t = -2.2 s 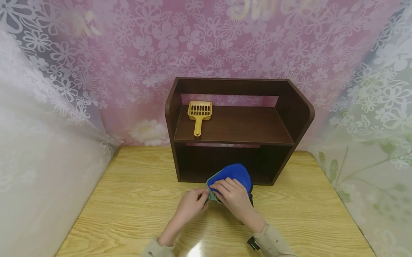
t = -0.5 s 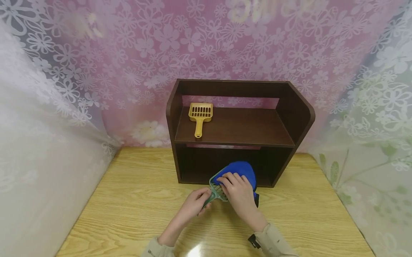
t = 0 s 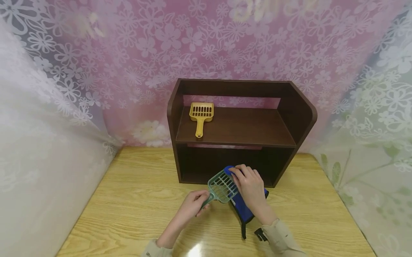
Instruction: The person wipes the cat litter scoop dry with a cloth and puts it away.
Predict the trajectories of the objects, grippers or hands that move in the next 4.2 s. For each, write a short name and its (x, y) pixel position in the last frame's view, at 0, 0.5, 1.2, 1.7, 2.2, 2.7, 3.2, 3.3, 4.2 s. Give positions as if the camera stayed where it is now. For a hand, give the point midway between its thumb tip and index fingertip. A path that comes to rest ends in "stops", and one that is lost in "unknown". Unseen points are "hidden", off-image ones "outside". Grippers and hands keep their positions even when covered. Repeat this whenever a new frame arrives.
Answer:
green litter scoop: (220, 189) (221, 192) (214, 190) (214, 184) (215, 185) (215, 178) (217, 177) (217, 177) (213, 171)
blue cloth mitt: (240, 198) (235, 174) (236, 175) (233, 174) (245, 192) (239, 191) (232, 191) (233, 191) (222, 196)
left hand: (213, 198) (217, 198) (215, 194) (210, 193) (206, 195) (211, 188) (216, 187) (216, 188) (214, 184)
right hand: (236, 171) (228, 177) (222, 190) (232, 189) (242, 179) (249, 166) (248, 168) (249, 168) (235, 175)

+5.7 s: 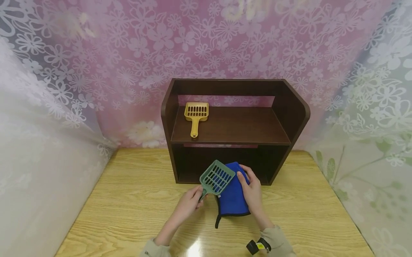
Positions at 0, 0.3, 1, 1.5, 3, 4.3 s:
green litter scoop: (215, 181) (214, 186) (214, 185) (222, 189) (228, 205) (218, 191)
blue cloth mitt: (234, 193) (239, 196) (238, 201) (236, 204) (220, 188) (238, 192)
left hand: (210, 191) (207, 196) (207, 195) (212, 199) (214, 204) (205, 196)
right hand: (243, 169) (241, 173) (244, 175) (242, 173) (221, 182) (240, 168)

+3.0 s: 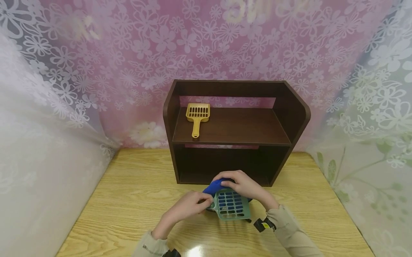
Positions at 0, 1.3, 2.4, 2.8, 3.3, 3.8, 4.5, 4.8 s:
green litter scoop: (229, 205) (219, 191) (212, 178) (207, 172) (218, 173) (226, 168) (225, 127) (225, 118)
blue cloth mitt: (221, 188) (239, 192) (237, 199) (241, 200) (244, 203) (244, 205) (245, 203) (255, 196)
left hand: (214, 204) (205, 196) (202, 186) (200, 183) (209, 185) (216, 181) (221, 140) (227, 131)
right hand: (221, 182) (241, 168) (243, 175) (245, 178) (249, 180) (249, 181) (251, 179) (260, 175)

